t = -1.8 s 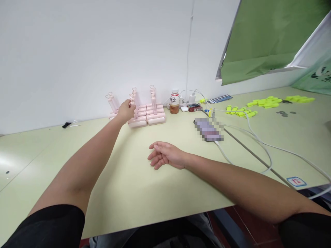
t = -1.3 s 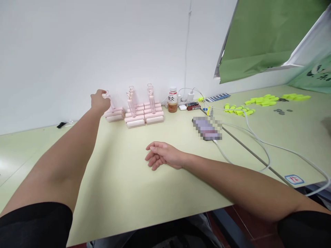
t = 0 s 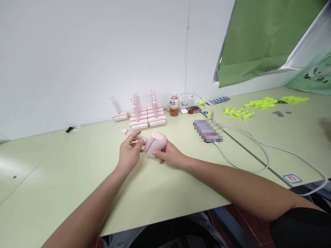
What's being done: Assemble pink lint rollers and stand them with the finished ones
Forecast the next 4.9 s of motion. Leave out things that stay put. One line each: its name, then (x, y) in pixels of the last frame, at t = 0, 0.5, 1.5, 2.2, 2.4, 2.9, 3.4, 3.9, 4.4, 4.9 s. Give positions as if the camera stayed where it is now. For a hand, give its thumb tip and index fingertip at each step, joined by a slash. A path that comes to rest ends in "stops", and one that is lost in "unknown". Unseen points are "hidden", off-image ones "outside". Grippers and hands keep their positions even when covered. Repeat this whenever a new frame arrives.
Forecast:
pink lint roller frame: (148, 144) (134, 137) (143, 153) (143, 162) (143, 161) (144, 162) (144, 159) (144, 159) (144, 163) (135, 169)
white lint roll: (156, 145) (142, 135) (156, 154) (139, 166) (140, 167) (153, 160) (155, 159) (153, 153) (160, 140) (157, 148)
translucent pink roller cover: (158, 144) (162, 134) stops
clear pink handle tube: (134, 136) (122, 139) hidden (149, 149) (145, 150) (144, 158) (142, 169) (140, 182) (130, 174) hidden
pink heart-shaped handle tip: (122, 130) (112, 139) hidden (154, 142) (148, 141) (136, 159) (116, 189) (128, 204) (116, 189) hidden
left hand: (144, 139)/(141, 132) (129, 136)/(126, 131) (152, 159)/(149, 153) (139, 139)/(140, 146) (143, 149)/(141, 154) (145, 147)/(145, 149) (150, 165)/(148, 155) (149, 157)/(140, 149) (141, 147)/(137, 147) (143, 145)/(145, 138)
right hand: (151, 152)/(152, 140) (167, 136)/(165, 127) (153, 164)/(147, 151) (149, 167)/(144, 158) (156, 158)/(146, 155) (153, 166)/(147, 158) (149, 170)/(148, 157) (148, 162)/(147, 151) (155, 144)/(156, 138) (156, 155)/(152, 144)

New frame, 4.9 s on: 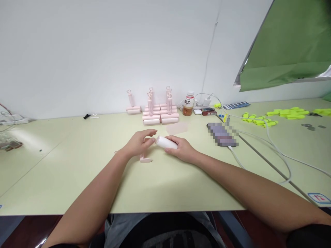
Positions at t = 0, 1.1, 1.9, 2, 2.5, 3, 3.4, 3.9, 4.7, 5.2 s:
white lint roll: (167, 143) (168, 144) (166, 139) (162, 135) (162, 135) (159, 131) (156, 129) (157, 130) (195, 117) (190, 126)
round pink end cap: (158, 141) (155, 141) hidden hidden hidden hidden hidden hidden (175, 147) (177, 146)
round pink end cap: hidden hidden hidden hidden (178, 142) (180, 143) (180, 139) (179, 146) (179, 146) (185, 145)
left hand: (155, 138)/(157, 132) (154, 145)/(159, 138) (160, 137)/(159, 137) (156, 133)/(155, 136) (156, 134)/(155, 136) (154, 130)/(152, 130) (151, 129)/(150, 128) (154, 130)/(151, 132) (164, 140)/(165, 136) (195, 172)/(189, 152)
right hand: (165, 150)/(162, 139) (167, 150)/(163, 142) (171, 138)/(164, 141) (172, 138)/(165, 138) (172, 140)/(166, 139) (174, 138)/(170, 136) (181, 139)/(178, 135) (183, 138)/(176, 135) (193, 117)/(199, 114) (189, 122)/(191, 119)

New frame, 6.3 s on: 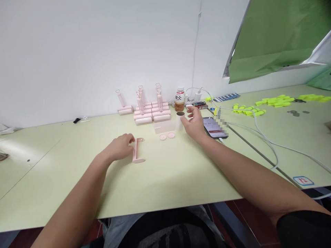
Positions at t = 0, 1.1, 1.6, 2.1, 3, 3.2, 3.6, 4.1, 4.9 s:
pink lint roller frame: (136, 150) (151, 169) (152, 169) (159, 145) (163, 139) (166, 139) (168, 131) (164, 131) (164, 131)
clear pink handle tube: hidden hidden hidden (141, 150) (150, 143) (151, 143) (155, 138) (147, 139) (146, 143)
left hand: (134, 146)/(134, 144) (157, 173)/(152, 166) (150, 153)/(142, 156) (150, 155)/(149, 154) (155, 149)/(152, 149) (156, 149)/(153, 150) (157, 143)/(161, 138) (156, 141)/(154, 138) (138, 124)/(147, 142)
right hand: (182, 117)/(186, 108) (156, 171)/(167, 172) (158, 168)/(165, 168) (166, 134)/(173, 144) (155, 176)/(158, 149) (155, 176)/(157, 149) (157, 161)/(160, 141) (155, 158)/(157, 139) (155, 153)/(163, 158)

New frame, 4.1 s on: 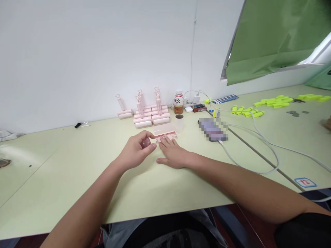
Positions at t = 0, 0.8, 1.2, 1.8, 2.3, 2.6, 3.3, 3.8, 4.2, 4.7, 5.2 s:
clear pink handle tube: (146, 143) (145, 146) (147, 145) (157, 150) (164, 152) (180, 122) (178, 126) stops
pink heart-shaped handle tip: hidden (155, 152) (168, 135) (182, 129) (181, 129) hidden hidden hidden hidden hidden hidden
left hand: (155, 144)/(154, 142) (137, 128)/(147, 145) (151, 135)/(151, 145) (163, 157)/(163, 150) (170, 161)/(169, 157) (168, 154)/(165, 143) (161, 151)/(162, 144) (160, 149)/(161, 143) (159, 147)/(160, 143) (123, 107)/(120, 100) (119, 99)/(116, 97)
right hand: (155, 161)/(157, 142) (155, 156)/(163, 161) (165, 140)/(175, 140) (182, 131)/(184, 133) (163, 150)/(162, 145) (177, 120)/(181, 120) (176, 126)/(178, 123) (179, 132)/(182, 128) (178, 142)/(182, 143) (173, 150)/(181, 152) (171, 155)/(178, 155)

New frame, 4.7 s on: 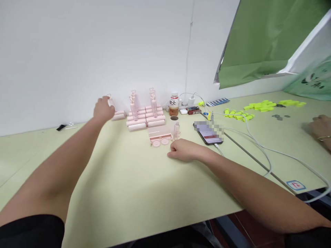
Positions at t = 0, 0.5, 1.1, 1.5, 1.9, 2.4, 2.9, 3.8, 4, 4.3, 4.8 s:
pink lint roller with heart handle: (115, 110) (115, 110) (109, 125) (129, 152) (97, 137) (84, 138) (95, 140) (139, 193) (139, 192) (138, 182) (150, 194)
translucent pink roller cover: (118, 117) (118, 117) (125, 138) (154, 162) (138, 140) (131, 135) (132, 135) (136, 137) stops
white lint roll: hidden hidden (125, 137) (155, 158) (124, 135) (110, 133) (122, 134) (157, 164) (154, 162) (156, 147) (160, 149)
left hand: (115, 109)/(112, 101) (111, 100)/(108, 97) (79, 88)/(80, 97) (98, 125)/(104, 133) (104, 130)/(112, 134) (91, 130)/(99, 134) (107, 132)/(112, 136) (152, 173)/(144, 160) (149, 169)/(141, 156) (142, 153)/(133, 149) (149, 163)/(146, 162)
right hand: (170, 155)/(178, 157) (168, 160)/(175, 161) (153, 161)/(150, 148) (154, 163)/(148, 155) (137, 137)/(141, 135) (137, 140)/(136, 129) (133, 129)/(131, 134) (151, 176)/(149, 166) (148, 172)/(148, 163) (152, 155)/(153, 151) (155, 160)/(152, 146)

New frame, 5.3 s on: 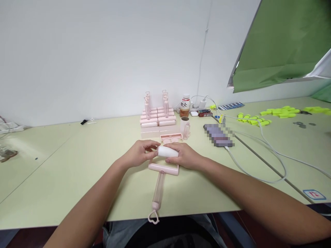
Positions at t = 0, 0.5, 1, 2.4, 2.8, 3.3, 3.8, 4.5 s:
white lint roll: (168, 152) (168, 153) (170, 144) (162, 143) (159, 145) (160, 145) (133, 127) (134, 128)
left hand: (159, 152)/(164, 148) (155, 157)/(163, 151) (150, 144)/(152, 142) (153, 140)/(154, 135) (153, 139)/(149, 143) (154, 140)/(151, 142) (126, 123)/(122, 126) (161, 143)/(160, 142)
right hand: (166, 161)/(161, 151) (166, 163)/(160, 152) (167, 147)/(165, 142) (169, 145)/(165, 138) (168, 148)/(164, 140) (169, 148)/(167, 143) (171, 153)/(170, 145) (172, 141)/(169, 140)

